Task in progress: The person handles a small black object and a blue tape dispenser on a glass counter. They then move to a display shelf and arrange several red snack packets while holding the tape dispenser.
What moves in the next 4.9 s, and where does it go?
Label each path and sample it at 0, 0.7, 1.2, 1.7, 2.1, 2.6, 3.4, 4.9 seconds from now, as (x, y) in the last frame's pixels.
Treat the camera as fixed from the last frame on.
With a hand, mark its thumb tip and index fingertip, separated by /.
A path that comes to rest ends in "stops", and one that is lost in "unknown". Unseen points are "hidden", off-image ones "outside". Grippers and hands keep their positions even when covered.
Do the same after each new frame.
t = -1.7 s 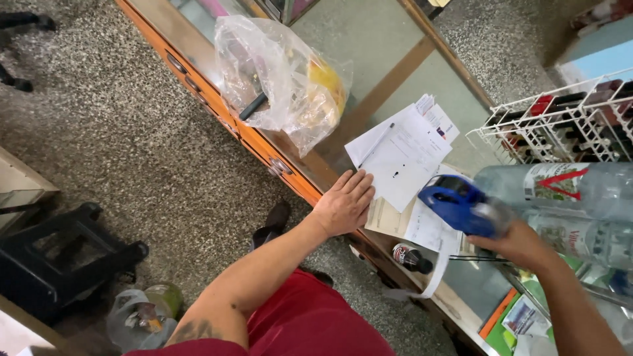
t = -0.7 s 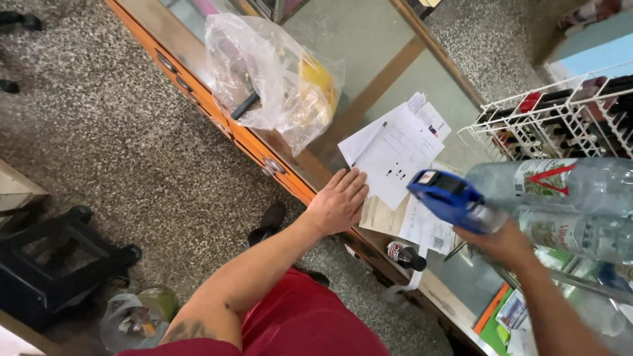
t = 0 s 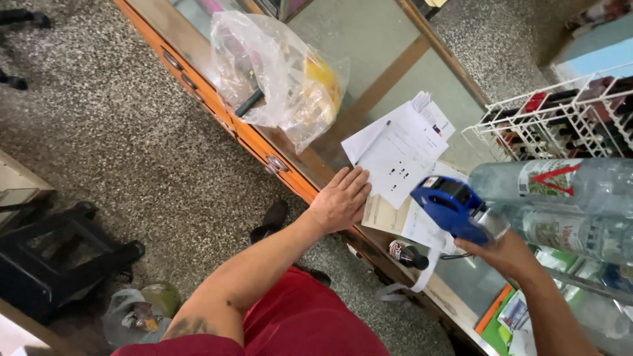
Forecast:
blue tape dispenser (label gun): (457, 209) (421, 198) (446, 195) (431, 189) (447, 207) (445, 190) (517, 220) (514, 200)
left hand: (368, 205)/(371, 185) (367, 206)/(361, 194) (366, 207)/(360, 192) (365, 206)/(359, 193) (365, 209)/(358, 194) (364, 207)/(358, 193) (365, 206)/(369, 184) (357, 203)/(361, 179)
right hand: (457, 253)/(475, 235) (426, 235)/(449, 229) (442, 227)/(469, 213) (428, 221)/(466, 192) (452, 243)/(470, 214) (442, 220)/(465, 193) (495, 258)/(508, 234) (489, 236)/(479, 227)

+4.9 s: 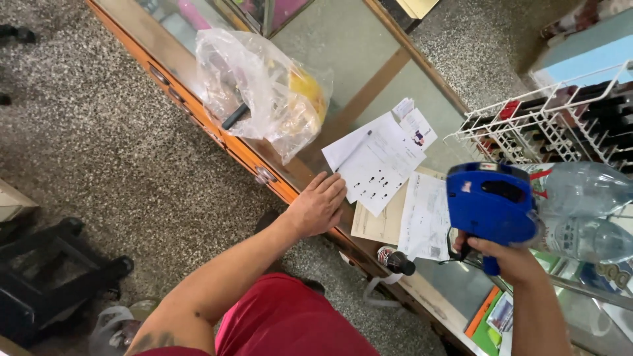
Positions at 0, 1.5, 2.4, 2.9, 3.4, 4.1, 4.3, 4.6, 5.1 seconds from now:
blue tape dispenser (label gun): (491, 205) outside hidden hidden (381, 326) (365, 272) (362, 272) (341, 249) (329, 213)
white paper sheet: (335, 153) (335, 153) (335, 153) (346, 164) (353, 160) (335, 177) (335, 178) (334, 175) (337, 169)
ballpoint pen: (353, 151) (353, 151) (355, 124) (324, 112) stops
left hand: (344, 212)/(347, 188) (344, 241)/(334, 231) (342, 135)/(335, 132) (343, 160)/(345, 159) (326, 179)/(336, 175) (325, 166)/(334, 167) (327, 160)/(350, 165) (333, 149)/(344, 152) (334, 148)/(343, 150)
right hand: (469, 240)/(460, 231) outside unknown

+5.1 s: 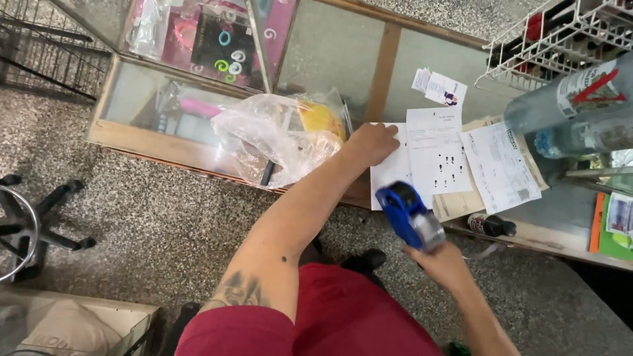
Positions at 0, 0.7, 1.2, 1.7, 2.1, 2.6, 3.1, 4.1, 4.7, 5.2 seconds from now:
blue tape dispenser (label gun): (408, 216) (418, 218) (479, 280) (456, 261) (496, 285) outside outside outside outside outside
left hand: (377, 152)/(385, 149) (379, 153)/(389, 150) (380, 154)/(388, 150) (451, 179)/(446, 169) (516, 242)/(503, 248) outside outside outside outside outside
right hand: (397, 253)/(419, 249) (410, 255)/(426, 241) (461, 310)/(471, 293) (445, 298)/(442, 288) (486, 330)/(475, 301) outside outside outside outside outside

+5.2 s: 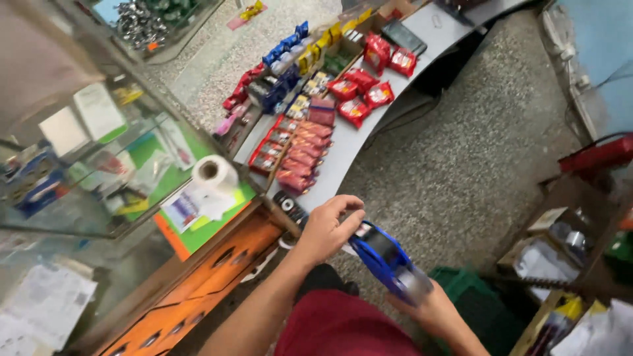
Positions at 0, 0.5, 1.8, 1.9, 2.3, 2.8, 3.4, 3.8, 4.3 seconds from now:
blue tape dispenser (label gun): (388, 261) (501, 167) (514, 28) (510, 30) (508, 31) (503, 27) (472, 41) (484, 39) (474, 31)
red snack packet: (403, 61) (403, 61) (419, 47) stops
red snack packet: (373, 54) (373, 54) (373, 54) (373, 54) (386, 49) (414, 53) (414, 48) (419, 45) (416, 40)
left hand: (359, 213)/(361, 207) (387, 132)/(382, 130) (425, 49)/(407, 46) (409, 48)/(395, 49) (395, 38)/(386, 45) (405, 50)/(388, 56) (417, 62)/(402, 63) (408, 81)/(405, 57) (401, 86)/(395, 65)
right hand: (389, 298)/(396, 282) (487, 197)/(496, 177) (530, 44)/(518, 43) (526, 44)/(517, 43) (523, 45)/(512, 45) (519, 41)/(508, 42) (500, 52)/(496, 46) (509, 52)/(506, 47) (491, 47)/(489, 45)

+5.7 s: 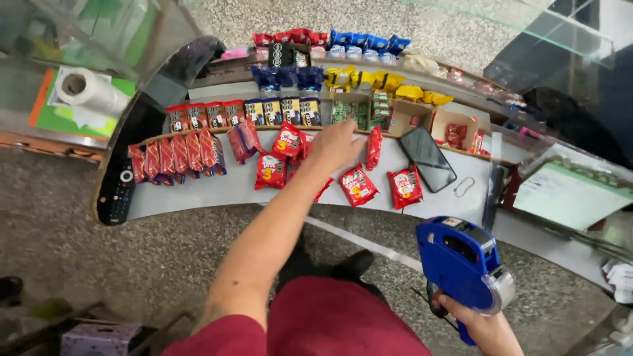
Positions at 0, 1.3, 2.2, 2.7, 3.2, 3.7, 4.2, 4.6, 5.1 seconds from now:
blue tape dispenser (label gun): (462, 265) (451, 254) (426, 227) (423, 220) (393, 217) (433, 258) (460, 284) stops
red snack packet: (373, 147) (354, 208) (358, 226) (334, 180) (347, 173) (359, 171) (384, 154) (379, 152) (379, 152)
red snack packet: (309, 144) (309, 144) (309, 144) (309, 144) (309, 144) (309, 144) (309, 144) (315, 160) (331, 132)
left hand: (366, 148)/(354, 147) (361, 191)/(370, 198) (350, 243)/(370, 208) (323, 165)/(336, 164) (335, 156)/(349, 150) (348, 150)/(361, 151) (375, 140)/(370, 126) (300, 161)/(333, 159) (332, 149)/(343, 117)
right hand: (441, 298)/(438, 296) (422, 285)/(435, 254) (390, 258)/(383, 244) (389, 253)/(397, 236) (373, 250)/(382, 236) (411, 289)/(422, 285) (430, 313)/(449, 298) (431, 310)/(447, 293) (430, 311)/(444, 297)

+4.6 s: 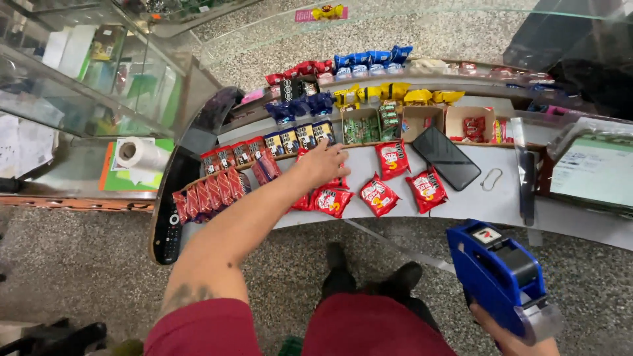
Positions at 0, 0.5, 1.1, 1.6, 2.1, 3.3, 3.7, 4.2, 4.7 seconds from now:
blue tape dispenser (label gun): (500, 279) (501, 278) (449, 248) (419, 203) (434, 231) (476, 262) (467, 263) (430, 251) (373, 235)
red snack packet: (334, 176) (342, 148) (341, 161) (368, 162) (366, 163) (361, 159) stops
red snack packet: (306, 164) (306, 164) (306, 164) (306, 164) (306, 164) (327, 163) stops
left hand: (319, 180)/(350, 172) (342, 163)/(348, 132) (336, 163)/(345, 149) (351, 151)/(366, 150) (347, 153)/(359, 154) (309, 163)/(311, 166) (281, 199)/(277, 192) (293, 210)/(287, 208) (298, 220)/(284, 206)
right hand: (474, 309)/(491, 290) (471, 309)/(486, 294) (432, 281)/(442, 260) (408, 237)/(423, 218) (429, 270)/(445, 247) (458, 295)/(473, 270) (450, 296)/(466, 271) (416, 285)/(429, 266) (368, 270)/(382, 252)

